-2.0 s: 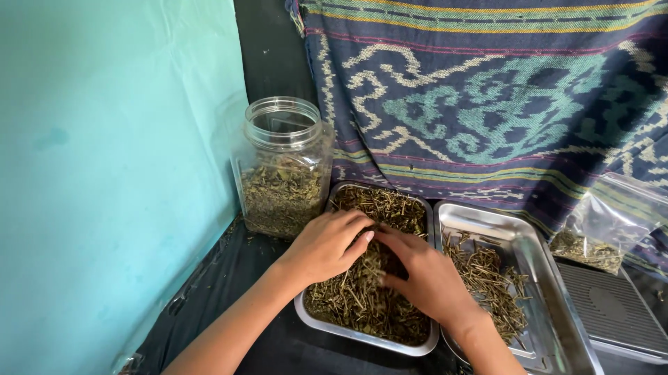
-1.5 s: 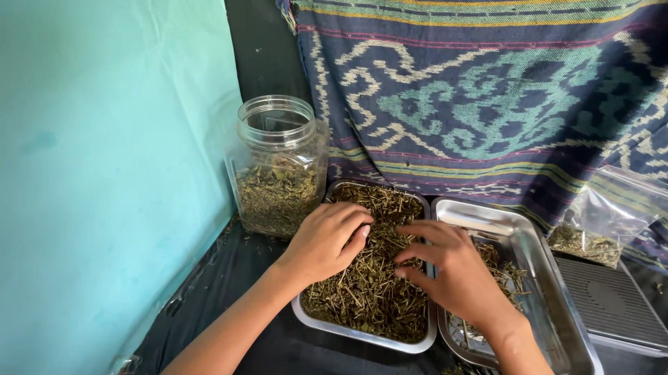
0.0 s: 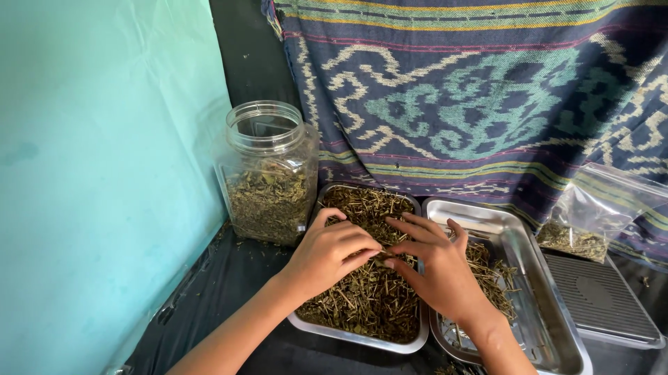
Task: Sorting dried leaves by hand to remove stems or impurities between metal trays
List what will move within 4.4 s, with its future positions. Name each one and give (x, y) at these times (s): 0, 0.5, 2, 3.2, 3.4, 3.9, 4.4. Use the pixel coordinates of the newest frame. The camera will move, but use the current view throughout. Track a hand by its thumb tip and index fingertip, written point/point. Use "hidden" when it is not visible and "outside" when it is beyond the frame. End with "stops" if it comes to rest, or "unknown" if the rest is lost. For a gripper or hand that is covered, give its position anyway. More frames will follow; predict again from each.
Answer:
pinch of dried leaf bits: hidden hidden hidden (381, 264) (382, 260) (339, 186) (282, 135)
left hand: (378, 255)/(378, 248) (377, 254)/(378, 248) (370, 242)/(368, 240) (375, 252)/(374, 246) (380, 264)/(380, 251) (339, 186)/(329, 187) (283, 137)/(282, 141)
right hand: (387, 266)/(386, 260) (388, 258)/(384, 251) (382, 281)/(389, 270) (385, 274)/(386, 269) (383, 271)/(386, 268) (388, 266)/(386, 265) (389, 265)/(384, 265)

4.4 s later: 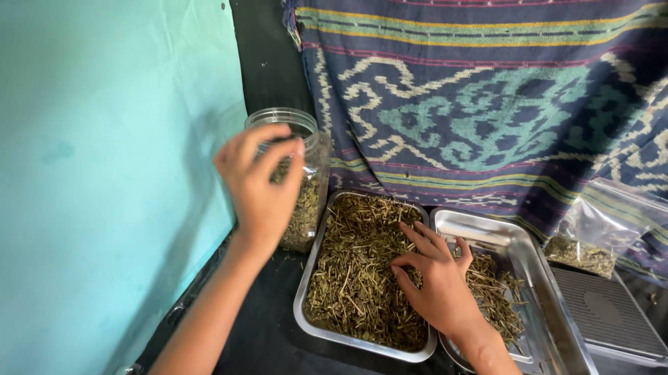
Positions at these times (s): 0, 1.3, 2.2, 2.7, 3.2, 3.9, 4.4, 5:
left hand: (301, 143)/(300, 147) (371, 248)/(374, 245) (389, 273)/(384, 259) (379, 252)/(379, 251) (380, 258)/(380, 256) (383, 267)/(379, 262) (385, 269)/(389, 255) (386, 270)/(384, 266)
right hand: (397, 273)/(392, 272) (380, 288)/(376, 272) (394, 267)/(392, 263) (377, 299)/(377, 277) (388, 280)/(390, 276) (397, 268)/(394, 264) (393, 271)/(388, 263) (394, 271)/(392, 271)

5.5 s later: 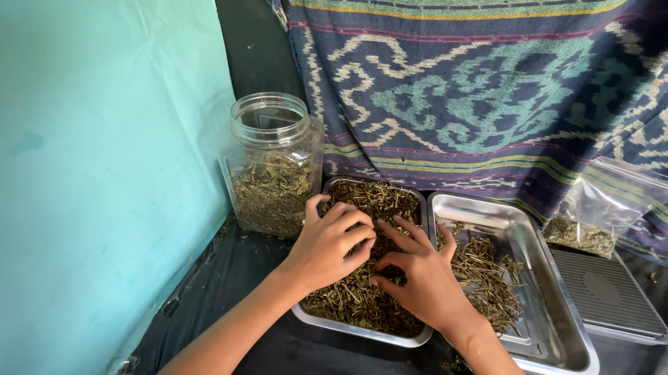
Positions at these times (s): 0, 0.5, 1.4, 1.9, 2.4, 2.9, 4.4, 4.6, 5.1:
small dried leaf piece: hidden (375, 277) (391, 254) (386, 248) (357, 198) (279, 100) hidden hidden hidden
thin pale dried stem: hidden hidden hidden hidden hidden hidden (424, 232) (474, 240) hidden
left hand: (372, 240)/(372, 239) (372, 241)/(368, 242) (385, 261)/(389, 244) (382, 251)/(380, 244) (354, 202)/(355, 197) (276, 102)/(279, 98) (365, 239)/(364, 236) (360, 228)/(360, 225) (366, 232)/(365, 230)
right hand: (373, 284)/(381, 277) (378, 285)/(383, 282) (392, 261)/(387, 255) (393, 256)/(387, 249) (396, 255)/(396, 257) (396, 258)/(394, 261) (435, 246)/(433, 240) (473, 250)/(486, 253) (391, 271)/(391, 269)

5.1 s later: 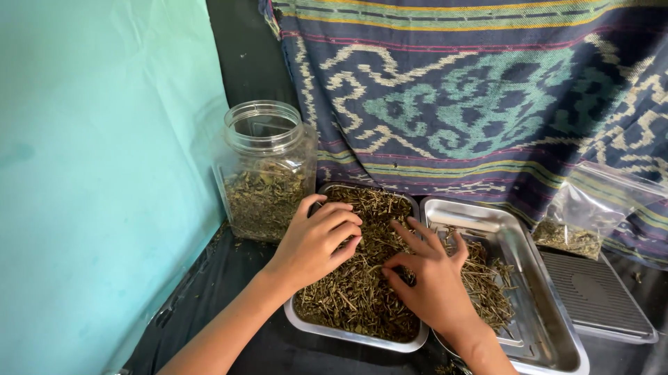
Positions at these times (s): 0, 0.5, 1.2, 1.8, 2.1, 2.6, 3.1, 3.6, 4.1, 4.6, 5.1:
thin dried stem: (380, 268) (393, 246) hidden hidden hidden hidden hidden hidden hidden hidden hidden
short dried stem: hidden hidden (394, 273) (383, 263) (434, 233) hidden hidden hidden hidden hidden hidden
small green dried leaf: hidden hidden hidden hidden hidden hidden hidden hidden (382, 261) (268, 111) hidden
left hand: (360, 237)/(360, 234) (371, 250)/(371, 239) (361, 236)/(361, 237) (377, 262)/(377, 256) (367, 238)/(366, 235) (358, 228)/(357, 227) (362, 254)/(361, 239) (367, 255)/(364, 250) (380, 265)/(376, 257) (263, 118)/(262, 118) (328, 194)/(328, 201)
right hand: (385, 275)/(385, 273) (405, 259)/(407, 253) (397, 280)/(398, 278) (391, 274)/(388, 266) (433, 237)/(437, 234) (458, 228)/(470, 266) (406, 256)/(397, 242) (388, 264)/(385, 250) (388, 267)/(387, 261) (391, 264)/(391, 259) (397, 262)/(395, 256)

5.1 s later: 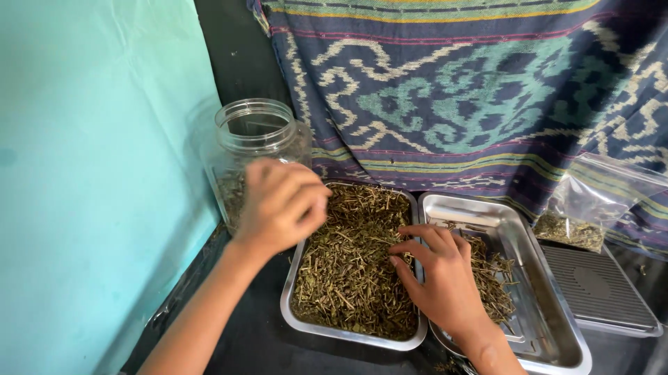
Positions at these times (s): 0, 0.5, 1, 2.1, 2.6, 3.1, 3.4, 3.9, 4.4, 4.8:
handful of dried leaves and stems: hidden hidden hidden (399, 298) (396, 276) (368, 250) (370, 264) hidden hidden hidden
small dried twig: hidden hidden hidden hidden hidden hidden hidden hidden (370, 284) (391, 261)
left hand: (323, 191)/(323, 199) (363, 239)/(359, 236) (376, 304)/(383, 241) (403, 330)/(403, 257) (398, 300)/(402, 251) (377, 260)/(380, 234) (387, 276)/(399, 247) (376, 245)/(373, 247) (366, 230)/(355, 237) (387, 263)/(400, 242)
right hand: (394, 259)/(392, 253) (385, 275)/(389, 255) (402, 259)/(397, 243) (409, 254)/(404, 241) (416, 253)/(408, 237) (413, 254)/(409, 238) (409, 256)/(406, 240) (411, 252)/(410, 250) (371, 290)/(375, 290) (392, 267)/(389, 258)

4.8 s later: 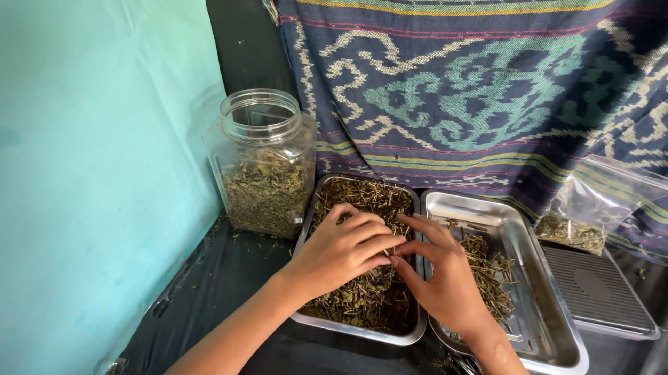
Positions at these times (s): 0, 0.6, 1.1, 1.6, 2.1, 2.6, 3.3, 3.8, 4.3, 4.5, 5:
small dried twig: (392, 255) (462, 230) hidden hidden hidden hidden hidden hidden hidden hidden hidden
left hand: (388, 258)/(402, 237) (380, 237)/(375, 231) (386, 243)/(386, 234) (356, 216)/(358, 214) (362, 221)/(363, 220) (366, 223)/(365, 222) (356, 211)/(356, 212) (364, 221)/(364, 223) (369, 228)/(369, 229) stops
right hand: (393, 261)/(390, 252) (460, 228)/(477, 248) (414, 244)/(414, 238) (474, 222)/(481, 243) (379, 272)/(381, 268) (384, 268)/(378, 263) (421, 249)/(415, 242) (375, 274)/(379, 264) (398, 255)/(395, 249) (395, 259)/(393, 248) (373, 276)/(362, 266)

